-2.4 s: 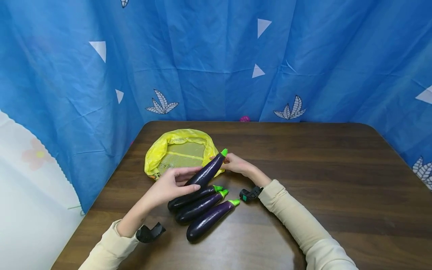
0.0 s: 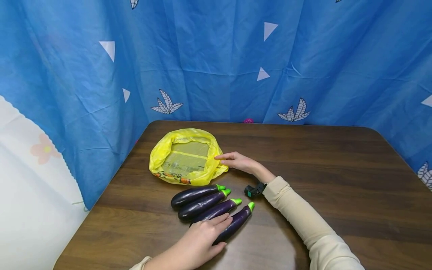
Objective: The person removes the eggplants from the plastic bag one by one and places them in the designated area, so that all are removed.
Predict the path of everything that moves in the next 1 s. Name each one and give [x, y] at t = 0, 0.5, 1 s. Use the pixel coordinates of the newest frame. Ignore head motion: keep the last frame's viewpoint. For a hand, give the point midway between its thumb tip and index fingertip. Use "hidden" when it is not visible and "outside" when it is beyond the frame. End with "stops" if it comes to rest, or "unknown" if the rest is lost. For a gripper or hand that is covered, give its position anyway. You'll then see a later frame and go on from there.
left hand: [230, 234] [230, 232] [228, 218]

